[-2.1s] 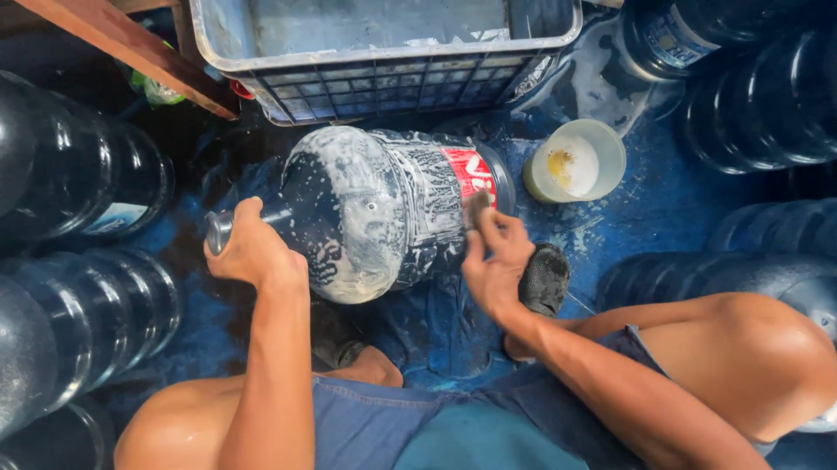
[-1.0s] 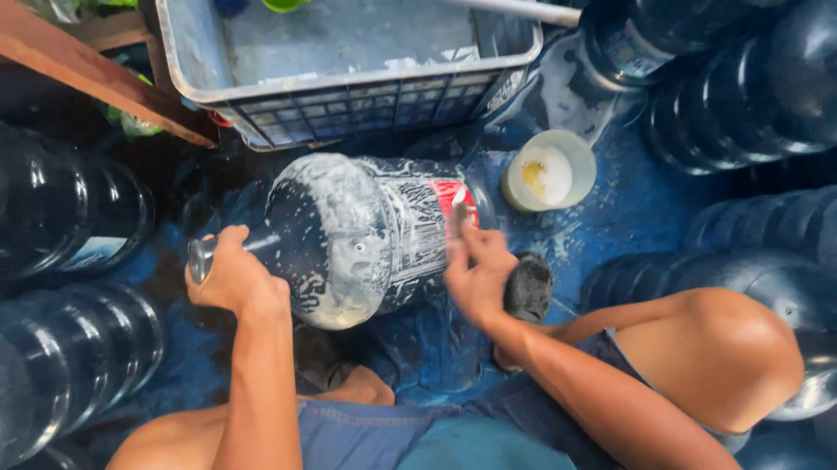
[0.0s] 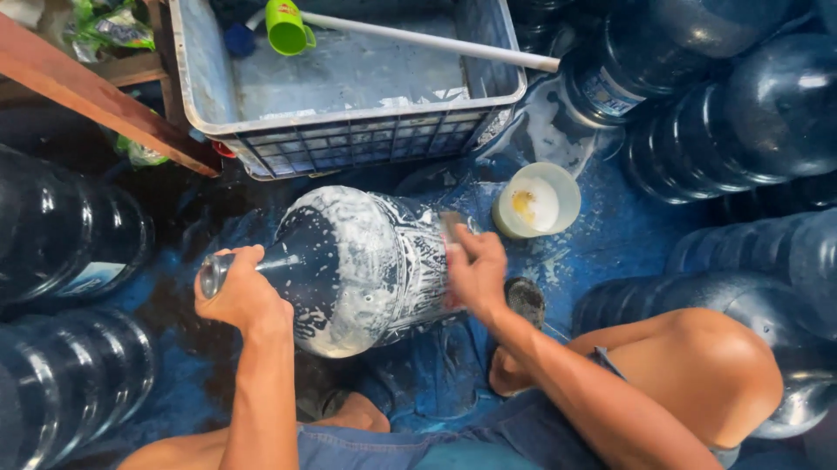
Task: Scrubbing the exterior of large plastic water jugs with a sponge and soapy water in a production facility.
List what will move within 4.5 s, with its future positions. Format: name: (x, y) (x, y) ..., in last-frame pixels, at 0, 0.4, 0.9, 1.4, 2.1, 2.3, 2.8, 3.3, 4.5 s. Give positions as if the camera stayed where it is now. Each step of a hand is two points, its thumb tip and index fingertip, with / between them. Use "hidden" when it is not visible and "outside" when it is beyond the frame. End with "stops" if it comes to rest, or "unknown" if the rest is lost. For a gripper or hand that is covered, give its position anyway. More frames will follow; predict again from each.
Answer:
soapy water jug with red label: (356, 269) (360, 269) (369, 275) (367, 274) (362, 263) (364, 263) (346, 259) (347, 254) (343, 263)
small brown scrubbing sponge: (451, 227) (471, 225) (479, 234) (478, 236) (413, 240) (482, 221) (524, 206) (460, 182) (409, 255)
left hand: (261, 244)/(232, 252) (257, 242)/(230, 252) (283, 253)/(249, 254) (273, 250)/(247, 253) (265, 242)/(234, 248) (265, 242)/(228, 249) (276, 261)/(228, 234) (256, 228)/(221, 233) (247, 240)/(219, 244)
right hand: (453, 250)/(457, 229) (471, 243)/(476, 225) (479, 251)/(483, 239) (480, 250)/(481, 241) (412, 270)/(414, 241) (487, 236)/(486, 224) (532, 208)/(537, 209) (477, 203)/(474, 177) (423, 276)/(408, 250)

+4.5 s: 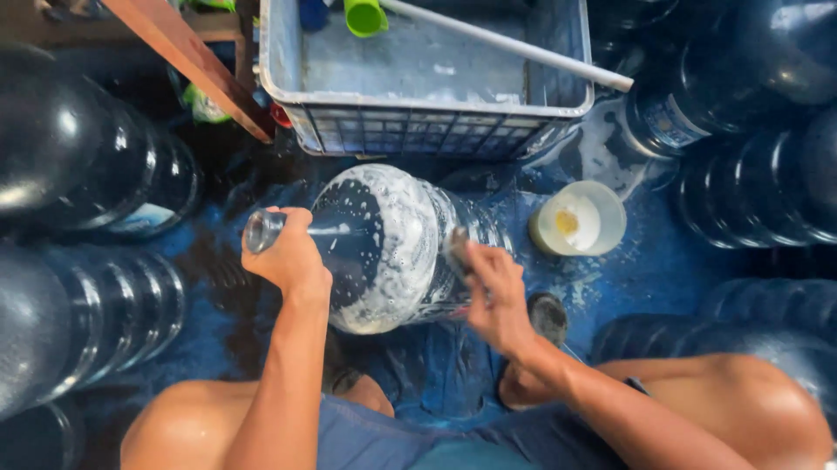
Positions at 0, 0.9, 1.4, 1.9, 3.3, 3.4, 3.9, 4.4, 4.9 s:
soapy water jug with red label: (390, 248) (387, 242) (389, 257) (387, 266) (390, 272) (402, 287) (386, 258) stops
small brown scrubbing sponge: (458, 251) (431, 275) (465, 229) (453, 240) (459, 245) (458, 230) (424, 261) (441, 270) (429, 283)
left hand: (304, 210)/(278, 210) (307, 203)/(280, 203) (324, 218)/(298, 206) (331, 229)/(302, 211) (325, 226)/(290, 216) (357, 232)/(329, 217) (298, 206)/(255, 219) (290, 210)/(241, 233) (284, 216)/(256, 213)
right hand: (467, 273)/(459, 245) (451, 296)/(428, 271) (486, 252)/(469, 219) (473, 264)/(455, 228) (453, 268)/(458, 245) (468, 242)/(464, 230) (443, 283)/(421, 256) (459, 293)/(440, 261) (411, 312)/(433, 270)

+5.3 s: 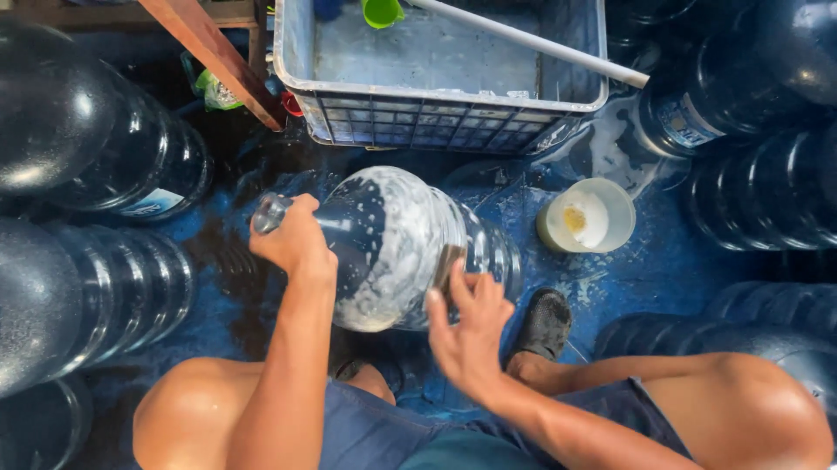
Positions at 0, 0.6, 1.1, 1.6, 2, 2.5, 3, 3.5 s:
soapy water jug with red label: (399, 249) (439, 244) (417, 235) (406, 248) (407, 254) (402, 257) (404, 249) (403, 243)
small brown scrubbing sponge: (449, 269) (597, 210) (550, 198) (477, 231) (476, 260) (472, 243) (449, 298) (475, 274)
left hand: (314, 197)/(274, 198) (391, 255)/(376, 218) (354, 202)/(318, 183) (342, 201)/(314, 193) (351, 204)/(323, 196) (351, 203)/(323, 194) (334, 196)/(308, 189) (316, 200)/(294, 194)
right hand: (427, 294)/(444, 260) (596, 215)/(599, 210) (558, 215)/(563, 194) (469, 249)/(473, 228) (476, 288)/(476, 261) (482, 269)/(476, 241) (462, 327)/(446, 299) (479, 298)/(469, 272)

